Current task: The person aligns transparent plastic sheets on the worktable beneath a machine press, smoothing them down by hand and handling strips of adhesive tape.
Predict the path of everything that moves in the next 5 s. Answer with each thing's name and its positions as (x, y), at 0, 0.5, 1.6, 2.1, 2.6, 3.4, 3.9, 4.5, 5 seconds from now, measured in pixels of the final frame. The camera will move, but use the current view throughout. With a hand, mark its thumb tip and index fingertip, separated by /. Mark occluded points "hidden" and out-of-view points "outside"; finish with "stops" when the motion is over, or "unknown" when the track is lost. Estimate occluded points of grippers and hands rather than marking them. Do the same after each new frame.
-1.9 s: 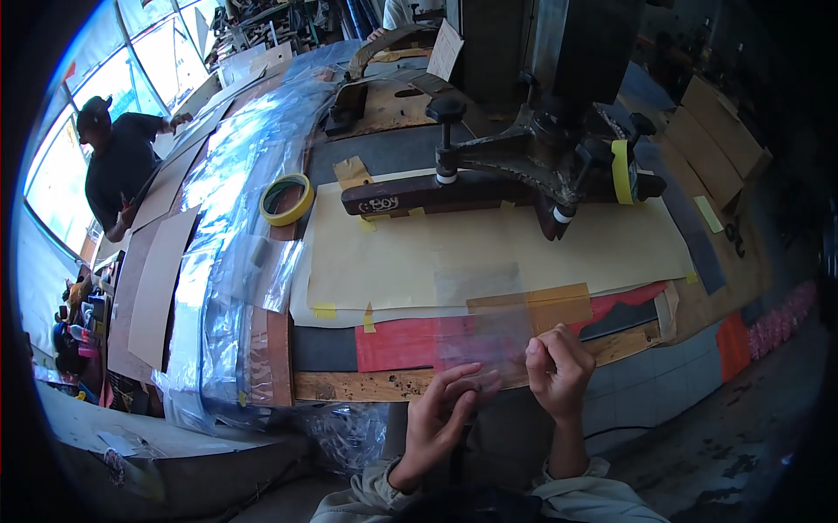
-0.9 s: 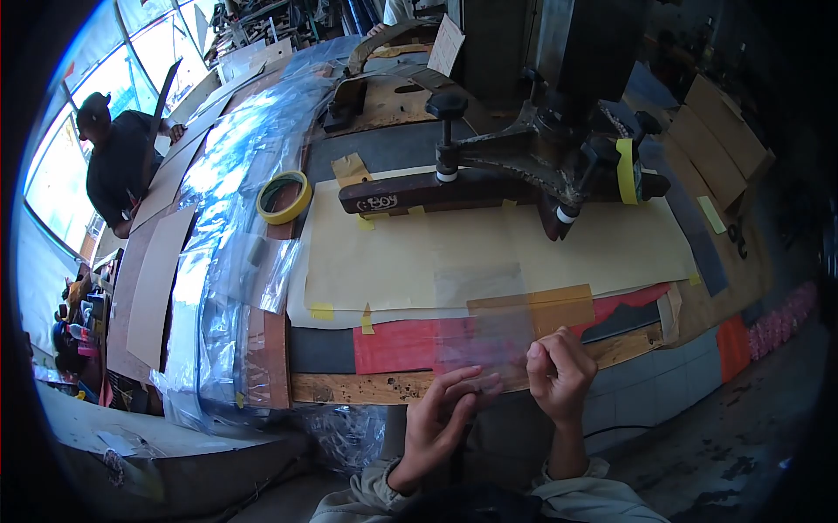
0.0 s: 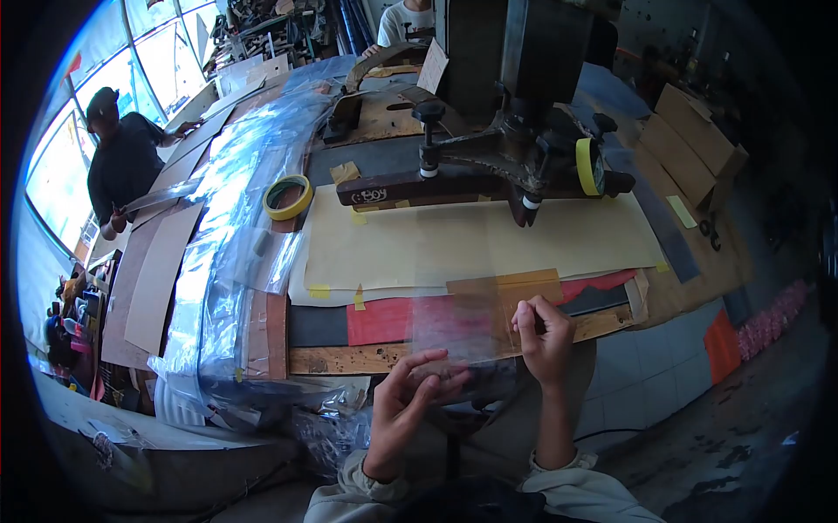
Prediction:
transparent plastic sheets: (457, 311) (473, 362) (496, 429) (486, 349) (313, 473) (594, 379) (445, 386) (466, 345) (466, 337)
left hand: (437, 379)/(442, 352) (467, 446)/(441, 418) (469, 443)/(450, 378) (451, 368)/(456, 325) (253, 454)/(226, 458) (397, 426)/(387, 403) (402, 377)/(411, 305) (459, 380)/(424, 338) (458, 395)/(440, 349)
right hand: (518, 303)/(524, 322) (511, 363)/(522, 343) (544, 386)/(534, 367) (575, 276)/(536, 250) (460, 415)/(436, 438) (614, 410)/(621, 352) (454, 488)/(433, 469) (462, 301)/(464, 276) (460, 303)/(459, 279)

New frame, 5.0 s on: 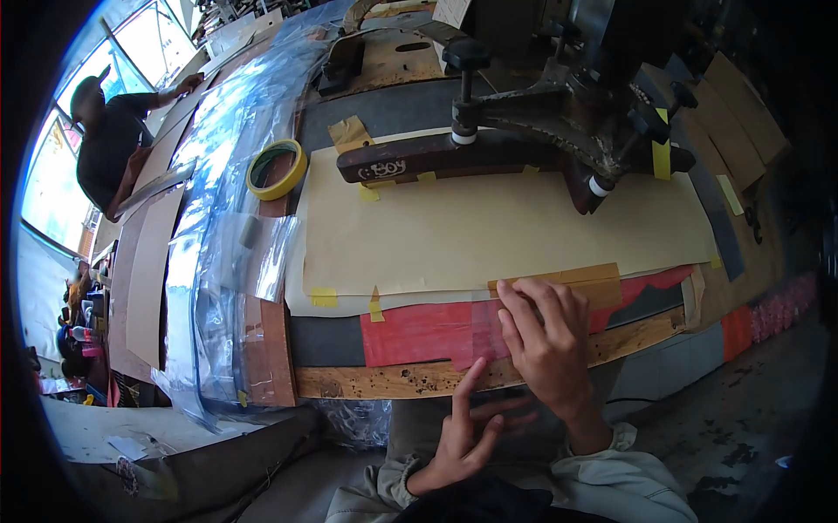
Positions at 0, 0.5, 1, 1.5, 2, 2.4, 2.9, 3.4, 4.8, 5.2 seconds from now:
left hand: (497, 418)/(477, 363) (501, 417)/(466, 358) (500, 417)/(457, 358) (501, 417)/(459, 358) (500, 416)/(460, 358) (499, 415)/(459, 357) (498, 412)/(481, 368) (501, 406)/(478, 370) (488, 419)/(445, 394) (497, 428)/(501, 416)
right hand: (506, 314)/(507, 285) (519, 316)/(521, 296) (515, 314)/(518, 284) (514, 319)/(512, 296) (513, 320)/(523, 299) (499, 330)/(521, 301) (501, 332)/(525, 311) (517, 382)/(522, 380) (467, 435)/(507, 349) (451, 400)/(505, 305)

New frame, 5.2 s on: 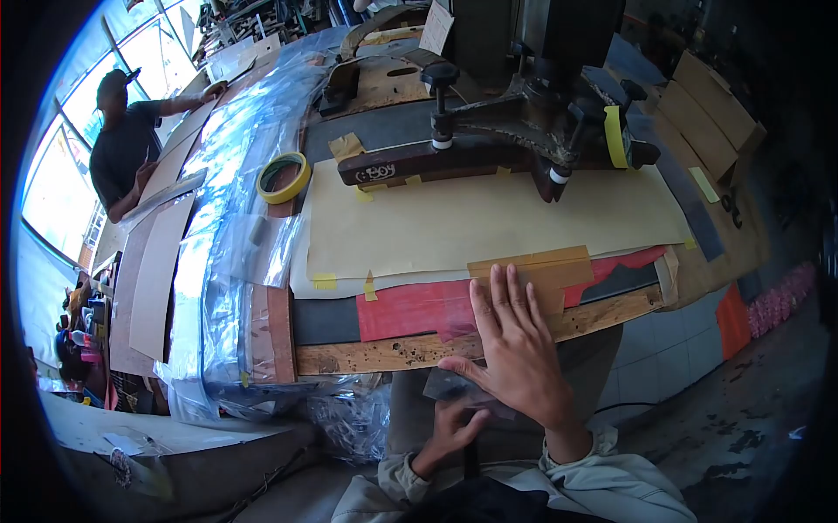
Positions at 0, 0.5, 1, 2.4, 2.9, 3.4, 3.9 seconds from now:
transparent plastic sheets: (484, 343) (490, 332) (487, 308) (480, 323) (481, 331) (479, 325) (476, 324)
left hand: (487, 409)/(491, 398) (486, 387)/(491, 397) (492, 379)/(505, 377) (501, 403)/(503, 394) (491, 415)/(494, 411) (493, 399)/(497, 394) (498, 394)/(501, 387)
right hand: (438, 368)/(482, 280) (449, 376)/(495, 287) (479, 327)/(478, 287) (476, 316)/(496, 272) (458, 292)/(482, 245) (459, 275)/(481, 228) (462, 272)/(481, 225)

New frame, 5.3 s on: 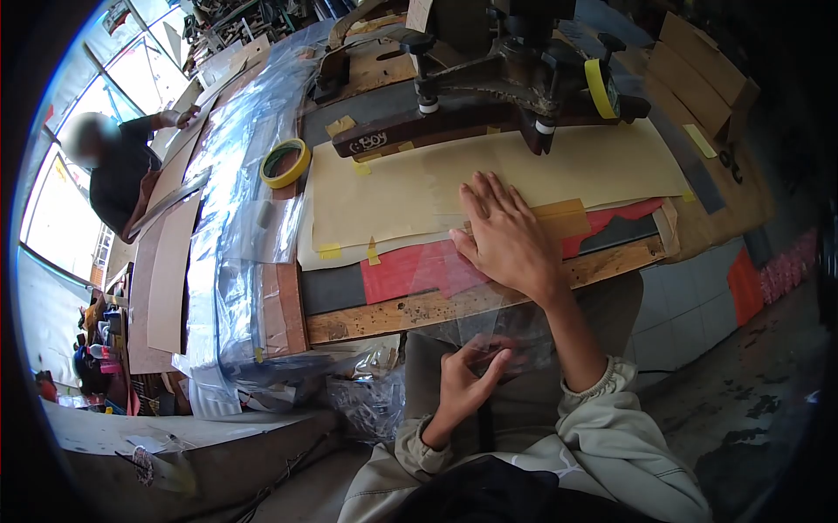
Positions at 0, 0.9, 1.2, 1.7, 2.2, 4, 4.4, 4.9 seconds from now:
transparent plastic sheets: (474, 277) (473, 265) (472, 267) (472, 268) (471, 274) (463, 262) stops
left hand: (506, 352)/(509, 344) (503, 352)/(497, 332) (473, 341)/(463, 320) (461, 329)/(454, 314) (457, 330)/(454, 319) (420, 329)/(423, 303) unknown

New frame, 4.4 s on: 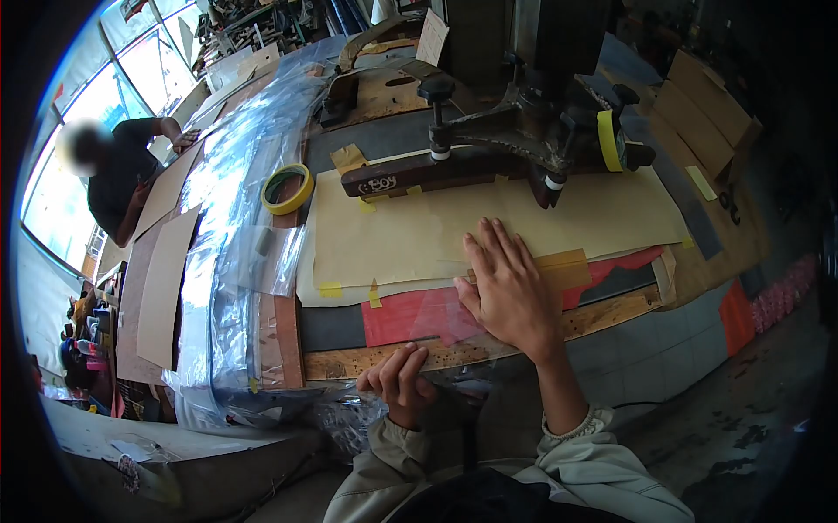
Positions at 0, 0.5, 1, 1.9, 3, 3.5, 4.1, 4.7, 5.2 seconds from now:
transparent plastic sheets: (466, 311) (468, 311) (468, 312) (467, 312) (467, 311) (467, 311) (484, 345) (476, 359) (475, 355)

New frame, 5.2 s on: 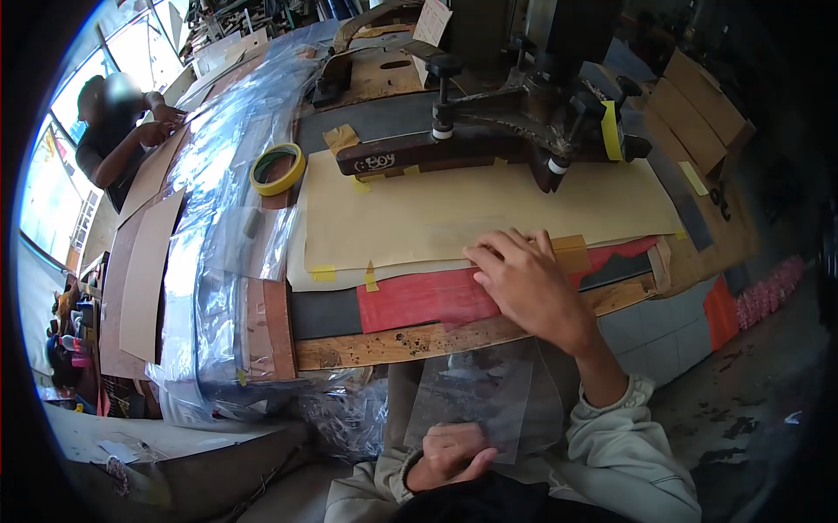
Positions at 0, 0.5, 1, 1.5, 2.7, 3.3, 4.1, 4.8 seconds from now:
transparent plastic sheets: (478, 340) (471, 299) (465, 290) (465, 285) (464, 279) stops
left hand: (493, 449)/(484, 450) (477, 393)/(484, 394) (479, 379)/(480, 394) (482, 371)/(495, 376) (482, 360)/(499, 366) (480, 355)/(491, 363) (480, 352)/(490, 361) (483, 350)/(491, 352)
right hand: (480, 277)/(478, 260) (472, 239)/(472, 220) (475, 229)/(472, 212) (470, 220)/(468, 196) (453, 223)/(477, 210) (438, 243)/(477, 196) (448, 221)/(474, 197) unknown

